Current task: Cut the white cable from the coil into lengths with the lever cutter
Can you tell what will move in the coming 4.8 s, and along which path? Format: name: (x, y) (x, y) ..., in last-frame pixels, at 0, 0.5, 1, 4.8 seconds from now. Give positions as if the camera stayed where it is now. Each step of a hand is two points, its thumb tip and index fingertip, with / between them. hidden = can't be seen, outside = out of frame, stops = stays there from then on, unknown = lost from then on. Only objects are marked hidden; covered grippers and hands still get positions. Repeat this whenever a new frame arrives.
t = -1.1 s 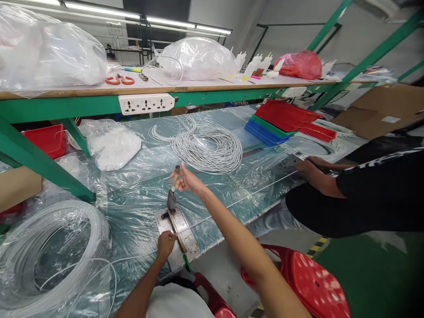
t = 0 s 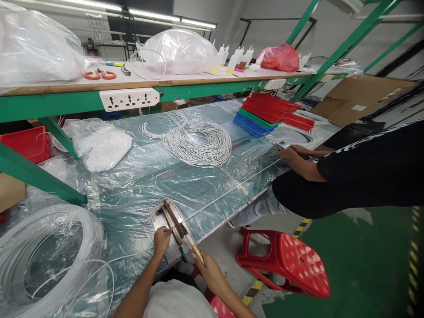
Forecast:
cutter lever with blade: (191, 242) (191, 244) (170, 194) (157, 180)
white cable: (171, 230) (170, 232) (160, 236) (158, 247)
left hand: (171, 227)/(168, 236) (171, 229)/(167, 238) (161, 237)/(166, 232) unknown
right hand: (194, 253)/(195, 263) (191, 262)/(190, 265) (179, 176)/(170, 187) (101, 281)/(97, 300)

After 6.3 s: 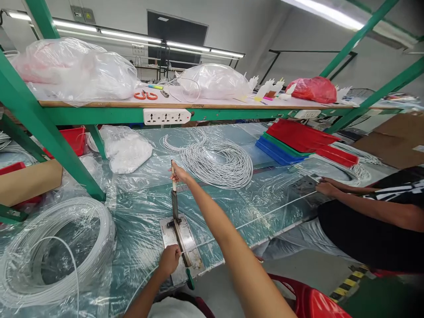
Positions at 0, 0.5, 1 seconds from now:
cutter lever with blade: (174, 189) (184, 197) (201, 250)
right hand: (174, 161)/(168, 171) (190, 173)/(183, 190) (216, 278)/(205, 260)

